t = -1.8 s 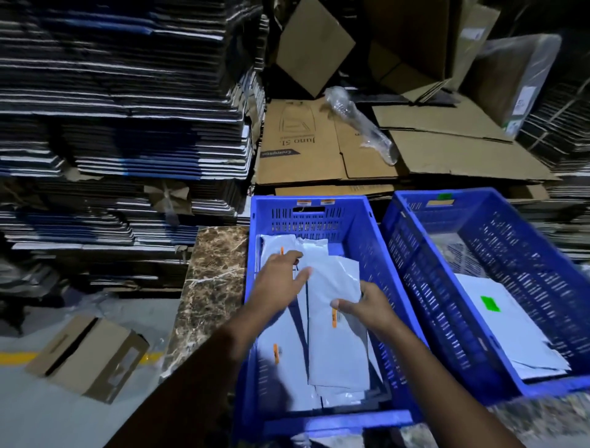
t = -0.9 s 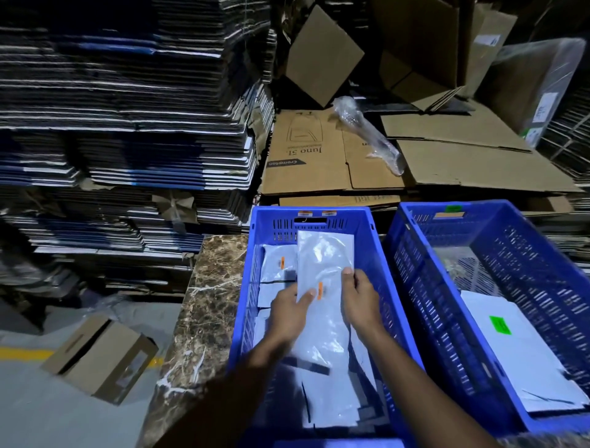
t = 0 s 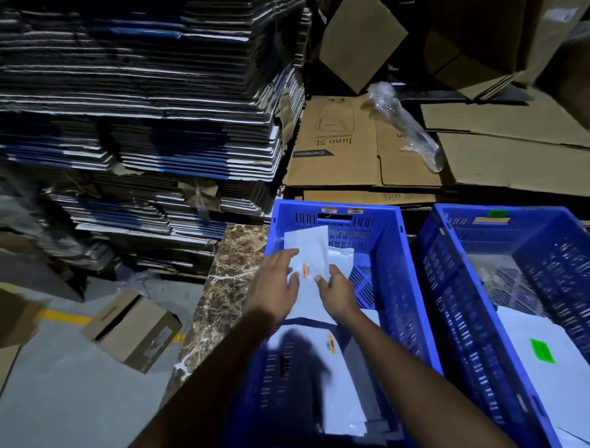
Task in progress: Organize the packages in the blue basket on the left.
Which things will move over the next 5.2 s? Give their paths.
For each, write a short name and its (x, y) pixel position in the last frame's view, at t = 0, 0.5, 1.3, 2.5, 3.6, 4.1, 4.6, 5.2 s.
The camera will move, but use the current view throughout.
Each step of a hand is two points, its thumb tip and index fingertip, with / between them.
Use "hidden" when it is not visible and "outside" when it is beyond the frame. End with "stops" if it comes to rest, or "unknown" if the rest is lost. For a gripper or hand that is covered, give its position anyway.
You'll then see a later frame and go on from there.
white mailer with orange sticker: (308, 275) (293, 260) (290, 261) (300, 282) hidden hidden hidden hidden
white mailer with orange sticker: (339, 374) (339, 374) (339, 374) (359, 337) (299, 269) (296, 270) (296, 278) (300, 274)
left hand: (293, 271)/(295, 249) (275, 269)/(274, 246) (276, 270)/(274, 245) (287, 276)/(293, 265) (272, 260)/(269, 238) (271, 260)/(270, 239) (272, 260)/(269, 241) (275, 268)/(274, 255)
right hand: (318, 277)/(325, 276) (288, 280)/(295, 260) (283, 271)/(291, 251) (372, 331)/(379, 327) (311, 272)/(321, 276) (285, 281)/(290, 257) (302, 275)/(310, 255) (350, 365)/(363, 331)

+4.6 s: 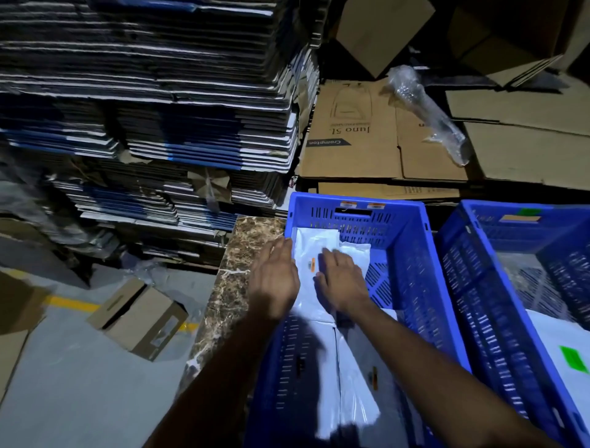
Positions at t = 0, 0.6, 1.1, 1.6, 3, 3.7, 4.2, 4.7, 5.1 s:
white mailer with orange sticker: (366, 379) (365, 388) (369, 346) (372, 339) (359, 269) (355, 265) (363, 273) stops
white mailer with orange sticker: hidden hidden (366, 386) (366, 386) (366, 386) (366, 386) (366, 386) (368, 375) (354, 317)
left hand: (289, 258)/(286, 237) (293, 267)/(291, 252) (368, 290)/(366, 292) (356, 285)/(357, 291) (313, 259)/(297, 230) (310, 259)/(296, 238) (308, 256)/(299, 241) (312, 263)/(313, 258) (350, 277)/(361, 276)
right hand: (319, 272)/(326, 252) (370, 368)/(383, 333) (376, 319)/(393, 301) (397, 273)/(391, 299) (360, 263)/(369, 255) (341, 266)/(345, 253) (365, 327)/(376, 318) (379, 353)/(378, 339) (373, 284)/(379, 270)

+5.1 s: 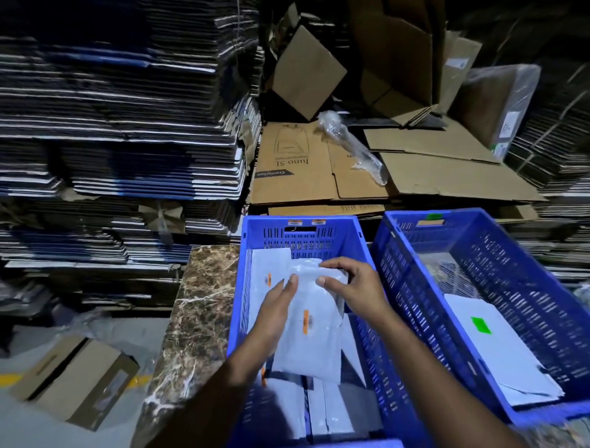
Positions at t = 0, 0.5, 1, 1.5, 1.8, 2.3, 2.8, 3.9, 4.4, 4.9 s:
white mailer with orange sticker: (311, 321) (305, 320) (314, 309) (311, 276) (308, 275) (308, 274) (307, 265) (307, 265) (307, 265) hidden
white mailer with orange sticker: (336, 406) (336, 406) (336, 406) (336, 406) (336, 406) (336, 406) (336, 406) (310, 354) (315, 339) (318, 319)
left hand: (299, 276)/(309, 277) (282, 265)/(286, 283) (271, 261)/(266, 253) (268, 273)/(254, 246) (268, 272)/(255, 245) (268, 271)/(256, 245) (268, 270)/(256, 249) (305, 306)/(309, 304) (300, 281)/(304, 283) (302, 259)/(304, 267)
right hand: (319, 279)/(322, 268) (320, 290)/(326, 310) (333, 297)/(336, 290) (314, 274)/(310, 268) (310, 276)/(305, 268) (303, 275)/(306, 264) (328, 291)/(336, 289) (308, 338)/(324, 328) (327, 272)/(334, 291) (328, 259)/(328, 282)

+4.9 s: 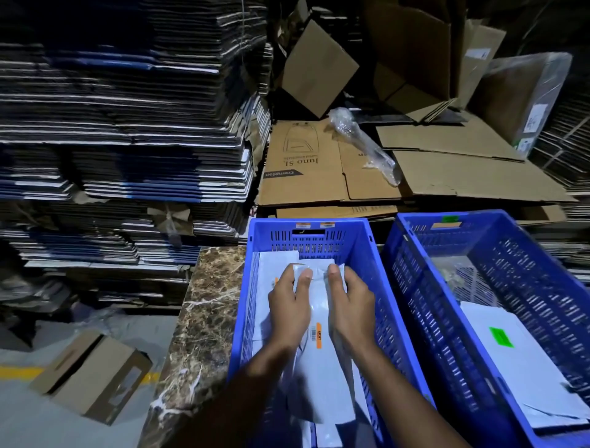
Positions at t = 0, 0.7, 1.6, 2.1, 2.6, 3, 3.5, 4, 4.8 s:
white mailer with orange sticker: (319, 340) (324, 320) (327, 300) (327, 308) (319, 292) (319, 286) (314, 281) (309, 281) (309, 281)
left hand: (307, 268)/(309, 275) (315, 297)/(294, 259) (313, 323)/(314, 286) (314, 361)/(306, 285) (276, 291)/(260, 251) (274, 288)/(261, 250) (274, 289)/(260, 254) (273, 288)/(260, 250) (269, 286)/(271, 269)
right hand: (334, 268)/(334, 291) (345, 276)/(340, 287) (331, 326)/(330, 278) (336, 359)/(336, 287) (332, 323)/(327, 277) (310, 277)/(314, 263) (307, 282)/(308, 265) (316, 275)/(322, 271) (334, 391)/(343, 386)

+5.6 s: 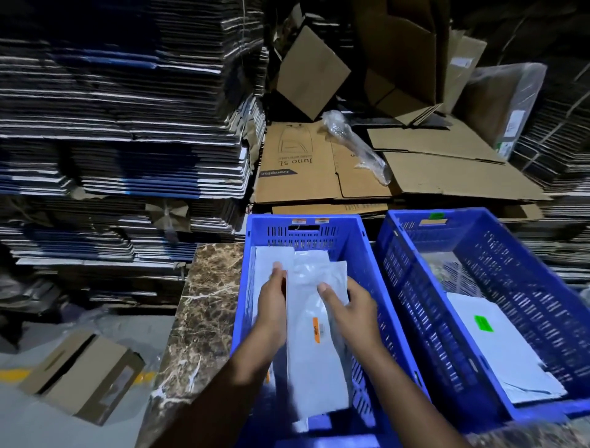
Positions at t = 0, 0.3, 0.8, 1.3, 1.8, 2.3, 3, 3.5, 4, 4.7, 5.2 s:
white mailer with orange sticker: (317, 336) (311, 319) (307, 301) (318, 287) (312, 289) (316, 291) (317, 288) (318, 279) stops
white mailer with orange sticker: (274, 386) (274, 386) (274, 386) (274, 386) (274, 386) (274, 386) (274, 386) (276, 384) (286, 381) (318, 354) (304, 316)
left hand: (286, 262)/(308, 272) (290, 258)/(287, 281) (291, 277)/(291, 282) (272, 268)/(257, 242) (273, 264)/(256, 242) (273, 263)/(257, 243) (270, 265)/(256, 241) (264, 277)/(261, 257) (261, 290)/(257, 268) (304, 291)/(303, 289) (286, 264)/(274, 248)
right hand: (321, 286)/(321, 286) (319, 282)/(322, 290) (320, 293)/(325, 297) (324, 277)/(336, 278) (295, 277)/(303, 261) (292, 274)/(300, 258) (297, 265)/(302, 253) (285, 365)/(298, 365) (306, 373)/(313, 372) (335, 329)/(342, 331) (310, 304)/(321, 287)

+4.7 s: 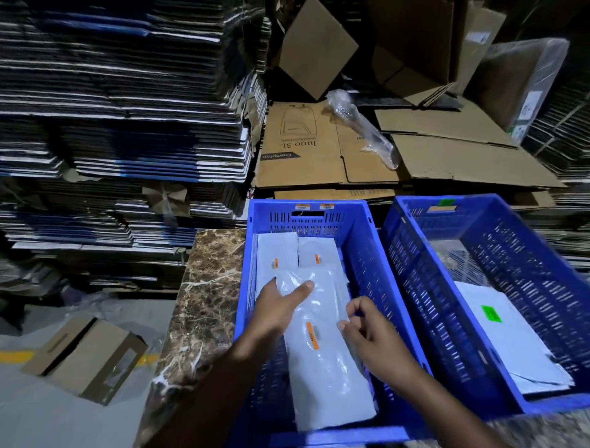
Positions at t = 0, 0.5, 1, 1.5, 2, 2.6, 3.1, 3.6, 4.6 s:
white mailer with orange sticker: (323, 344) (308, 305) (278, 272) (271, 270) (275, 272) stops
white mailer with orange sticker: hidden (287, 375) (287, 375) (287, 375) (287, 375) (287, 375) (292, 373) (311, 360) (325, 272)
left hand: (310, 280)/(309, 278) (291, 251)/(278, 235) (251, 258)/(244, 238) (266, 259)/(255, 239) (264, 259)/(254, 239) (261, 261)/(253, 236) (259, 266)/(258, 261) (313, 320)/(308, 317) (325, 287)/(322, 263)
right hand: (342, 320)/(350, 322) (316, 293)/(327, 276) (294, 253)/(307, 248) (262, 261)/(266, 241) (260, 262)/(265, 243) (265, 273)/(269, 252) (290, 372)/(304, 377) (325, 355)/(336, 354) (341, 287)/(342, 263)

